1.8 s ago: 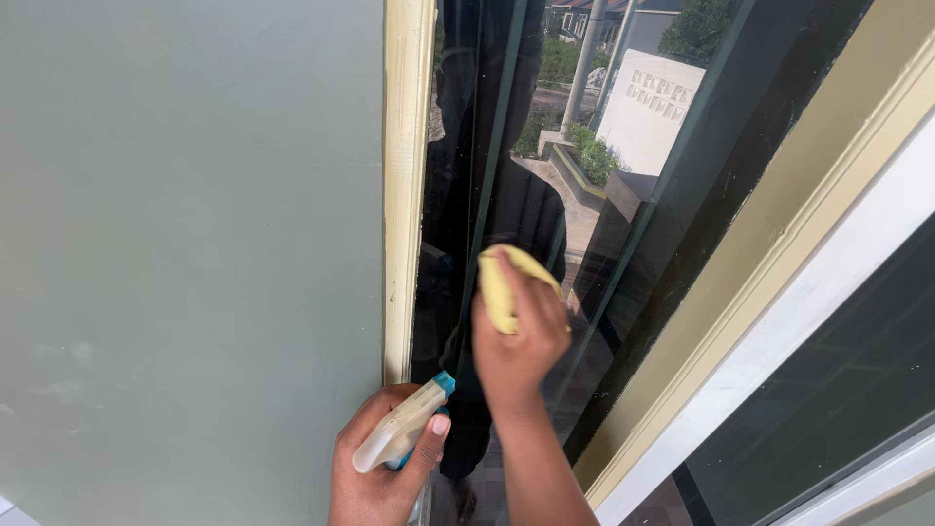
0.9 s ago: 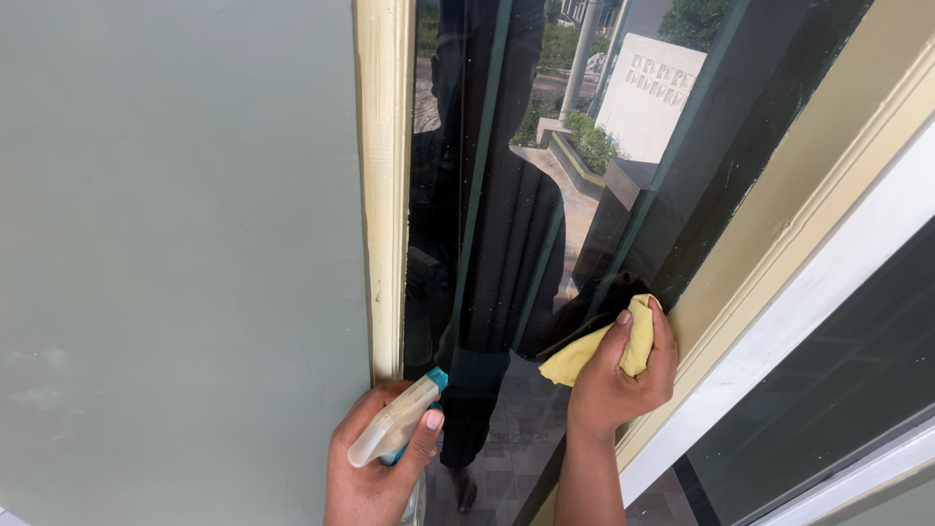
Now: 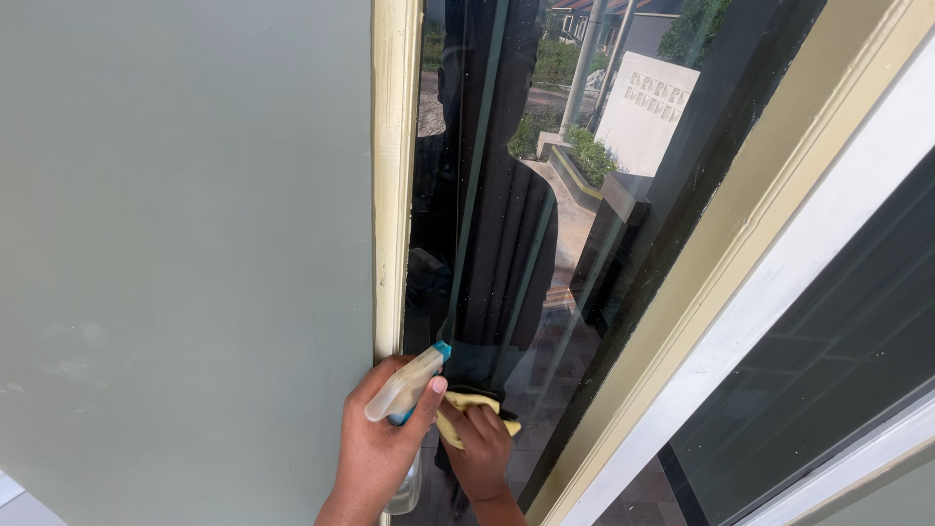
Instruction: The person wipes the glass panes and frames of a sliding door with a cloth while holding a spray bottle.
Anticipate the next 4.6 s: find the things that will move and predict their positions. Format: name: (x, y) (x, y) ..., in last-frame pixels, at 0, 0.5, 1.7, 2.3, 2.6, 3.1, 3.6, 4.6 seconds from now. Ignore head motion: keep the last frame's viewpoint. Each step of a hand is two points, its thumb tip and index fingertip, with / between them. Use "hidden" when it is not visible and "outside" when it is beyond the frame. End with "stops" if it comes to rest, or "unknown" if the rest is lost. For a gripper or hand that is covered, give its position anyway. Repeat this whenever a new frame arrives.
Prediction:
clear spray bottle with teal nozzle: (408, 402) (393, 437) (379, 439) (394, 411) (397, 403) (394, 405) (396, 402) (389, 409)
yellow cleaning cloth: (473, 413) (544, 389) (563, 380) (502, 393) (532, 417) (550, 352) (470, 352) (550, 326)
left hand: (446, 378)/(435, 371) (435, 411)/(426, 400) (422, 414)/(412, 403) (431, 391)/(422, 391) (433, 384)/(425, 381) (430, 385)/(422, 379) (432, 382)/(421, 374) (427, 389)/(418, 374)
right hand: (440, 421)/(443, 399) (561, 361)/(575, 352) (583, 346)/(598, 339) (478, 393)/(483, 371) (513, 409)/(526, 396) (564, 319)/(580, 309) (434, 363)/(442, 339) (557, 293)/(577, 279)

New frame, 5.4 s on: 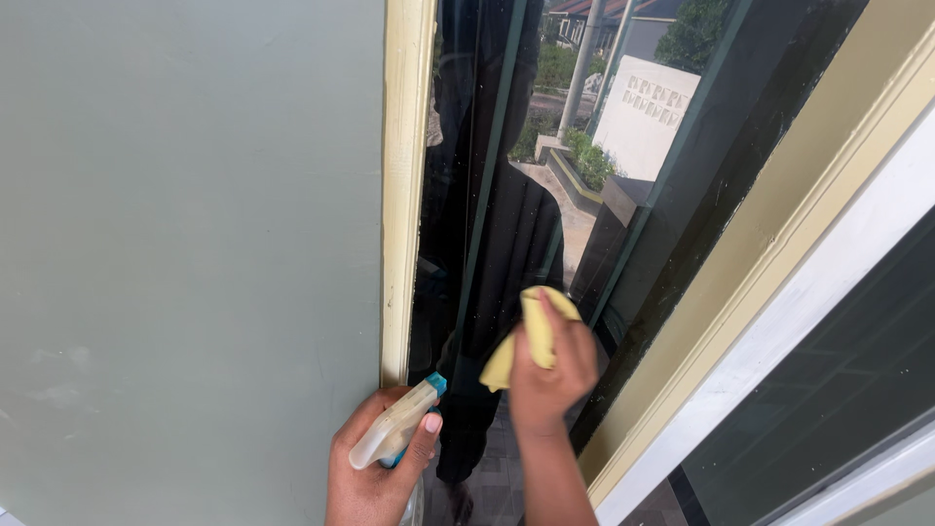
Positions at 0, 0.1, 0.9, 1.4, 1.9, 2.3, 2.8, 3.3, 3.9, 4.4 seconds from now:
clear spray bottle with teal nozzle: (399, 434) (400, 436) (397, 444) (406, 445) (416, 440) (405, 438) (423, 435) (422, 439) (414, 440) (429, 441)
yellow cleaning cloth: (532, 333) (572, 343) (451, 377) (536, 400) (558, 401) (455, 407) (504, 425) (548, 424) (461, 423) (548, 443)
left hand: (440, 412)/(433, 403) (439, 414)/(431, 399) (438, 426)/(429, 412) (446, 424)/(437, 406) (453, 420)/(444, 405) (443, 419)/(433, 401) (461, 417)/(453, 404) (463, 421)/(451, 408) (452, 421)/(442, 412) (470, 423)/(456, 415)
right hand: (526, 321)/(542, 291) (580, 323)/(598, 297) (413, 383)/(425, 351) (539, 379)/(555, 364) (560, 381)/(579, 369) (413, 413)/(422, 401) (502, 408)/(512, 395) (558, 406)/(579, 395) (422, 432)/(430, 429) (563, 423)/(578, 411)

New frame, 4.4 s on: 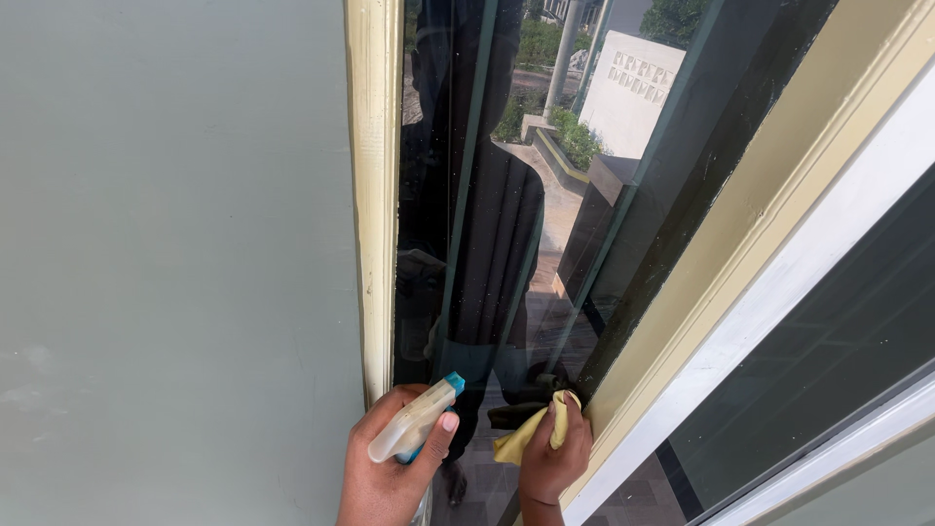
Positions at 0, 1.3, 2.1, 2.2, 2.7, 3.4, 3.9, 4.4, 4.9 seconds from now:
clear spray bottle with teal nozzle: (416, 431) (398, 442) (414, 431) (419, 427) (416, 426) (412, 429) (411, 419) stops
yellow cleaning cloth: (538, 427) (558, 389) (456, 348) (458, 355) (548, 398) (546, 343) (526, 406) (571, 341) (515, 398)
left hand: (457, 411)/(444, 403) (437, 423)/(428, 410) (459, 416)/(452, 401) (461, 412)/(454, 397) (457, 404)/(450, 394) (457, 399)/(447, 392) (455, 389)/(445, 387) (453, 396)/(439, 394) (452, 398)/(436, 395)
right hand: (552, 406)/(567, 394) (582, 359)/(601, 345) (419, 361)/(428, 321) (418, 370)/(425, 327) (553, 380)/(567, 362) (523, 337)/(540, 321) (500, 400)/(507, 382) (582, 304)/(598, 287) (484, 400)/(484, 379)

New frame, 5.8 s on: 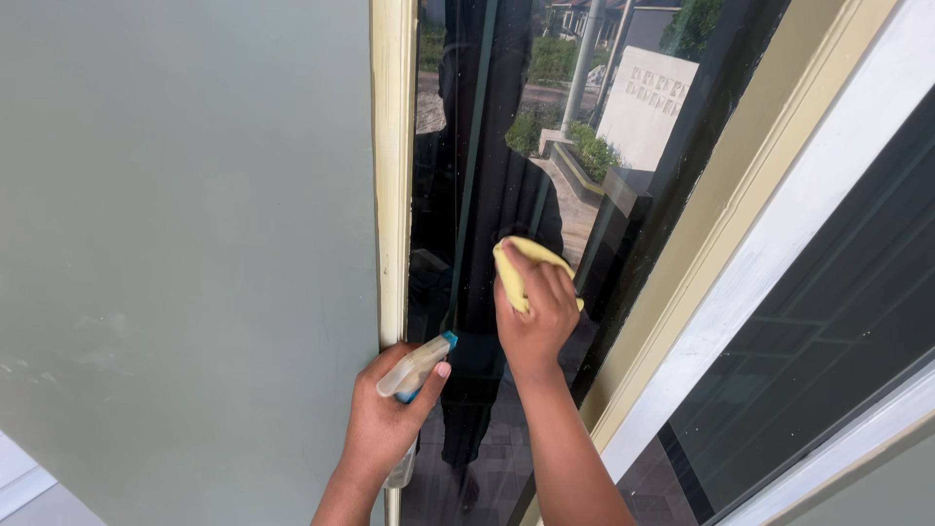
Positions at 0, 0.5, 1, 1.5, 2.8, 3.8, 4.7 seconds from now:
yellow cleaning cloth: (527, 272) (503, 409) (547, 352) (521, 318) (461, 354) (543, 368) (551, 377)
right hand: (502, 268)/(509, 243) (475, 410)/(474, 390) (539, 328)/(549, 314) (499, 313)/(509, 293) (425, 359)/(433, 352) (554, 340)/(568, 329) (571, 353)/(585, 343)

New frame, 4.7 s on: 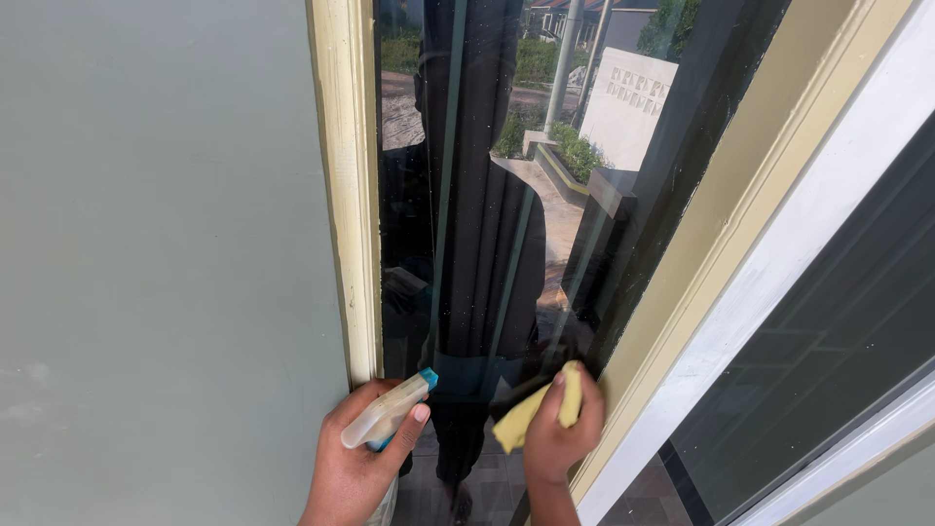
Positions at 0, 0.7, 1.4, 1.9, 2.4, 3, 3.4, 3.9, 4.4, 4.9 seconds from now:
yellow cleaning cloth: (541, 405) (462, 271) (586, 274) (499, 294) (503, 418) (556, 311) (443, 379) (532, 408) (439, 419) (503, 435)
right hand: (561, 377)/(576, 366) (427, 278)/(422, 241) (608, 223)/(626, 205) (456, 307)/(456, 275) (478, 416)/(482, 398) (554, 286)/(569, 270) (408, 386)/(416, 358) (545, 385)/(568, 383) (390, 423)/(397, 416) (517, 412)/(536, 406)

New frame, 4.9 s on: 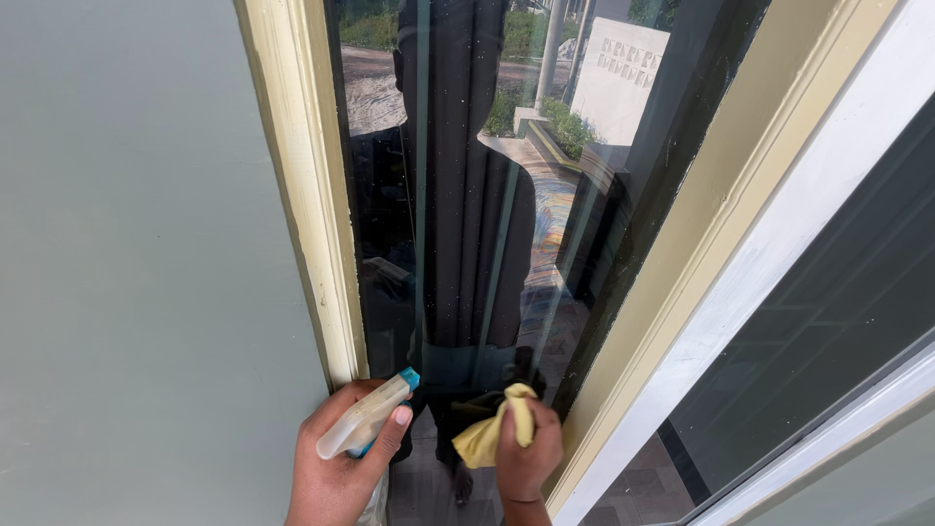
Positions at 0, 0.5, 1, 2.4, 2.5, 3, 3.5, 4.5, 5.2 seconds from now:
clear spray bottle with teal nozzle: (368, 428) (366, 428) (368, 428) (484, 460) (489, 461) (504, 492) (545, 503) (721, 452) (829, 388)
yellow cleaning cloth: (495, 428) (486, 394) (445, 403) (633, 473) (653, 477) outside outside outside (920, 492)
left hand: (409, 408)/(400, 399) (406, 410)/(399, 397) (409, 410)/(400, 397) (520, 439)/(509, 421) (525, 440)/(516, 428) (546, 472)/(532, 463) (591, 487)/(574, 472) (770, 430)/(728, 408) (887, 366)/(827, 364)
right hand: (509, 404)/(528, 396) (490, 365)/(514, 357) (395, 418)/(401, 402) (667, 441)/(673, 430) (692, 441)/(687, 433) (753, 504)/(697, 482) outside/(772, 521) outside/(886, 483) outside

